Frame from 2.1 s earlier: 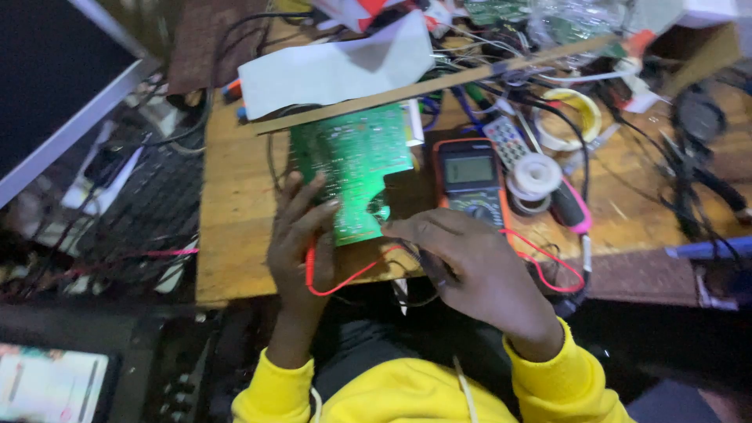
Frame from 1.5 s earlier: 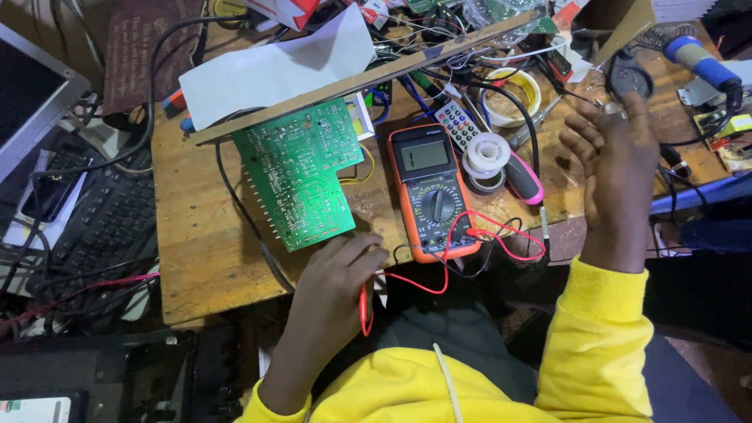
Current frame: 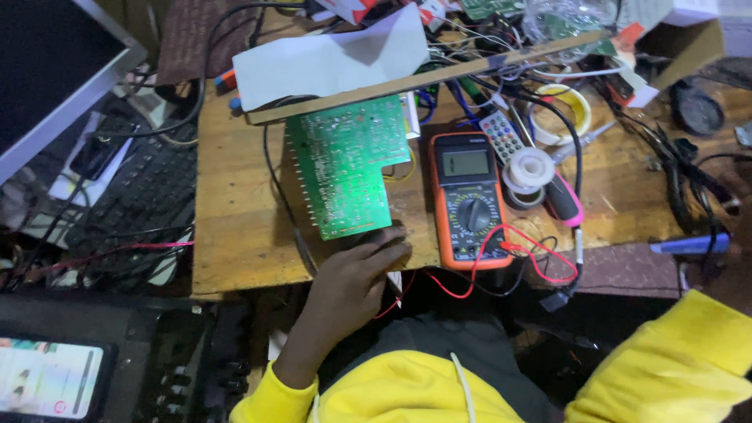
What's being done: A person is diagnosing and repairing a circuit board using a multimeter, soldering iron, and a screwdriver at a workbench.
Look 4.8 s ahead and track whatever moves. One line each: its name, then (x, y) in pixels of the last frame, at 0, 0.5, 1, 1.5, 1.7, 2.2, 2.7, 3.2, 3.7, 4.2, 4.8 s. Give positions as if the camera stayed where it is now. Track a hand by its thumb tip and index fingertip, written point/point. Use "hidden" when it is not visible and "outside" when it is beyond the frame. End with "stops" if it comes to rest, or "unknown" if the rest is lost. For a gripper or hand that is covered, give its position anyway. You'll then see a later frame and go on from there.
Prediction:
blue and grey soldering iron: hidden hidden hidden outside (697, 201) (466, 224) (452, 204) (444, 200) stops

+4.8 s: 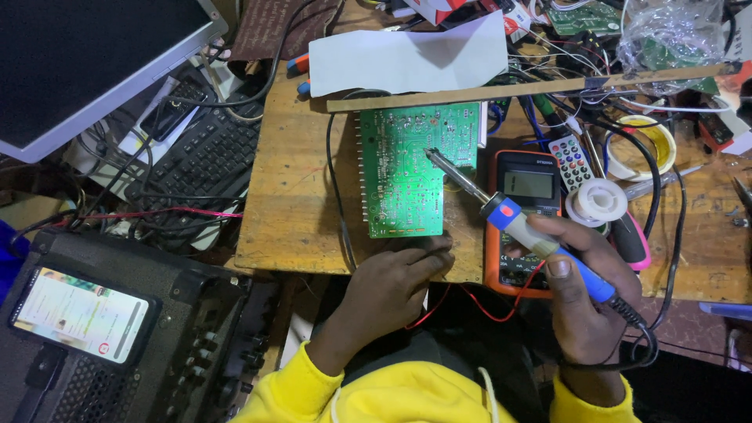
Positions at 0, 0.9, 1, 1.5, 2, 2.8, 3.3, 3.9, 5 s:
right hand: (558, 258)/(538, 222) (564, 259)/(544, 224) (563, 260)/(542, 224) (568, 259)/(546, 225) (568, 257)/(544, 224) (562, 257)/(539, 225) (569, 255)/(544, 223) stops

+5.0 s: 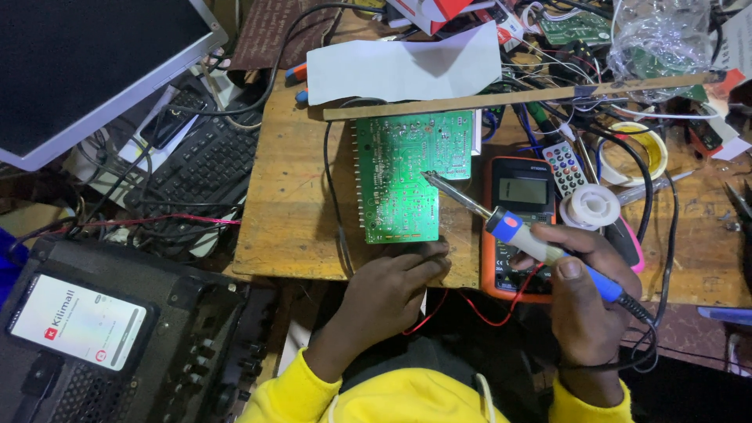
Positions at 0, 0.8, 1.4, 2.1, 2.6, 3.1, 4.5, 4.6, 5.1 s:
blue and grey soldering iron: (512, 229) (511, 230) (509, 227) (510, 228) (543, 232) outside (529, 266) (509, 262) (520, 261)
white solder wire spool: (592, 207) (592, 207) (592, 207) (592, 207) (592, 207) (592, 207) (482, 309) (457, 307) (459, 335)
left hand: (423, 286)/(448, 262) (423, 287)/(447, 262) (423, 288)/(446, 264) (421, 287)/(449, 264) (424, 286)/(449, 263) (420, 288)/(450, 264) (471, 313)/(486, 255) (460, 312)/(466, 266) (460, 312)/(470, 315)
right hand: (566, 261)/(543, 229) (563, 259)/(541, 230) (564, 258)/(537, 226) (563, 258)/(536, 228) (607, 266)/(581, 242) outside (499, 346)/(507, 336) (485, 344)/(492, 337) (500, 336)/(501, 332)

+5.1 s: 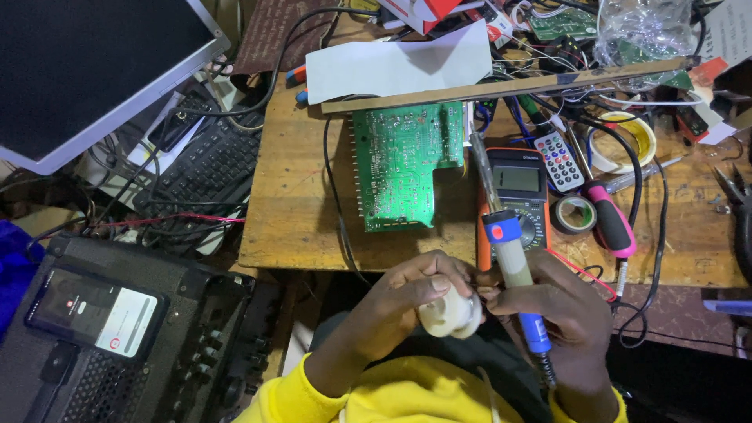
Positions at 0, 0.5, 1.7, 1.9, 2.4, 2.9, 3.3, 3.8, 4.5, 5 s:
blue and grey soldering iron: (505, 239) (508, 237) (493, 224) (486, 224) (488, 221) (489, 222) (501, 219) (490, 225) (488, 226) (482, 226)
white solder wire spool: (449, 310) (420, 321) hidden hidden hidden hidden hidden hidden hidden hidden
left hand: (450, 289)/(461, 294) (446, 289)/(452, 293) (385, 178)/(388, 178) (386, 179)/(387, 182) (387, 179)/(382, 190) (387, 180)/(381, 192) (377, 190)/(383, 179) (386, 189)/(394, 175) (380, 189)/(390, 178) (376, 187)/(385, 178)
right hand: (488, 310)/(489, 307) (500, 306)/(503, 307) (524, 271)/(514, 233) (518, 271)/(507, 231) (522, 268)/(510, 228) (523, 268)/(511, 228) (536, 270)/(524, 229) (526, 272)/(513, 233) (526, 273)/(514, 232) (520, 271)/(504, 232)

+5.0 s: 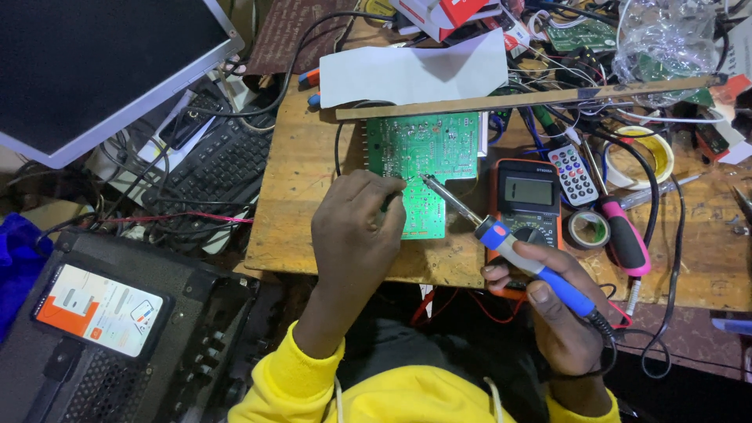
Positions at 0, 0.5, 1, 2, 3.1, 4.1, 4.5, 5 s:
blue and grey soldering iron: (499, 240) (497, 242) (506, 240) (497, 239) (495, 239) (497, 239) (493, 237) (539, 239)
left hand: (393, 197)/(402, 188) (395, 196)/(406, 187) (427, 248)/(430, 245) (442, 287)/(454, 287) stops
right hand: (538, 289)/(521, 248) (534, 290)/(517, 248) (542, 291)/(526, 248) (535, 290)/(519, 247) (531, 290)/(516, 249) (531, 289)/(518, 248) (528, 289)/(514, 249) (584, 291)/(565, 246)

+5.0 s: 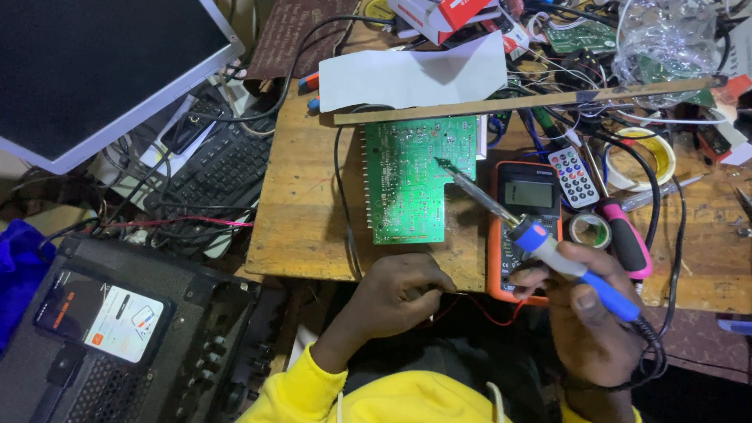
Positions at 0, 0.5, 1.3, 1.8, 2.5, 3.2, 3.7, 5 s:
blue and grey soldering iron: (537, 241) outside outside outside hidden hidden hidden outside
white solder wire spool: hidden hidden hidden hidden hidden (377, 278) (334, 232) (367, 256)
left hand: (440, 289)/(453, 292) (443, 287)/(456, 290) (442, 292)/(457, 297) (444, 290)/(456, 293) (458, 305)/(472, 307) (390, 270)/(394, 245) (342, 223)/(336, 207) (370, 271)/(375, 232)
right hand: (582, 294)/(563, 248) outside outside outside (579, 308)/(550, 285) (456, 299)/(446, 275) (518, 244)/(503, 237) (524, 244)/(503, 238)

